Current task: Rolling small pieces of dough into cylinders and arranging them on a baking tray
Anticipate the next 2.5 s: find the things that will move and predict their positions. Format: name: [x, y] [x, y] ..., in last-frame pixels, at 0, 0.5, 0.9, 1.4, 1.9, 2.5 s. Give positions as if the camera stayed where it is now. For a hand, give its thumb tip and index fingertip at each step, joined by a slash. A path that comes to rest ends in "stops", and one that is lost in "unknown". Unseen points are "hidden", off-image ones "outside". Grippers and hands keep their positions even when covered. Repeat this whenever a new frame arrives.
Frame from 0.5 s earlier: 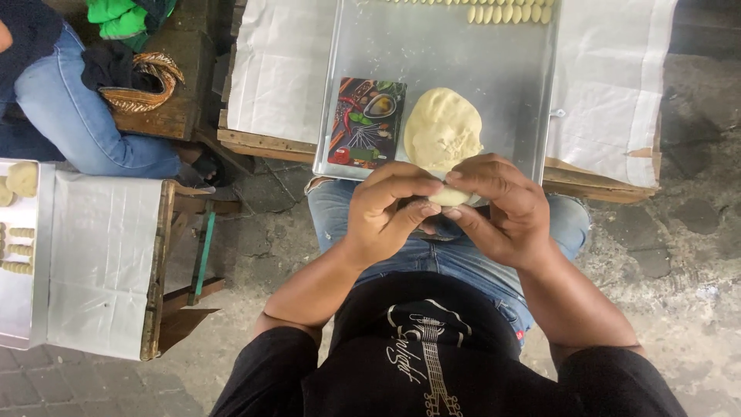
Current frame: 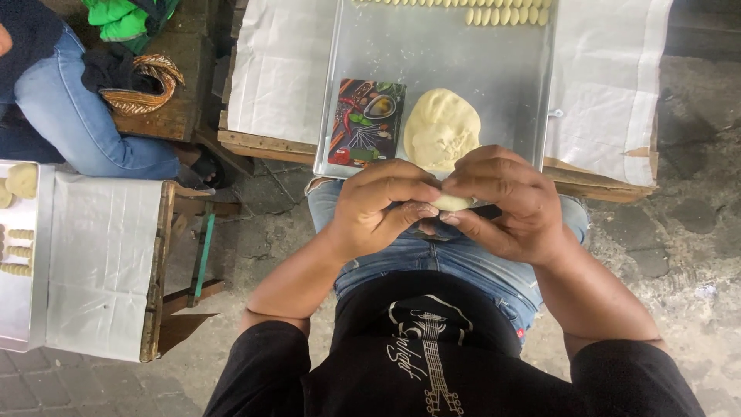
small piece of pale dough: [450, 202] [445, 200] [447, 186] [444, 184] [445, 183] [446, 173]
left hand: [434, 205]/[438, 192] [431, 208]/[433, 191] [430, 192]/[436, 179] [438, 194]/[442, 174] [437, 190]/[442, 171] [434, 178]/[439, 162]
right hand: [442, 211]/[446, 188] [440, 210]/[447, 186] [440, 205]/[447, 173] [442, 195]/[447, 172] [445, 193]/[449, 168] [439, 187]/[448, 156]

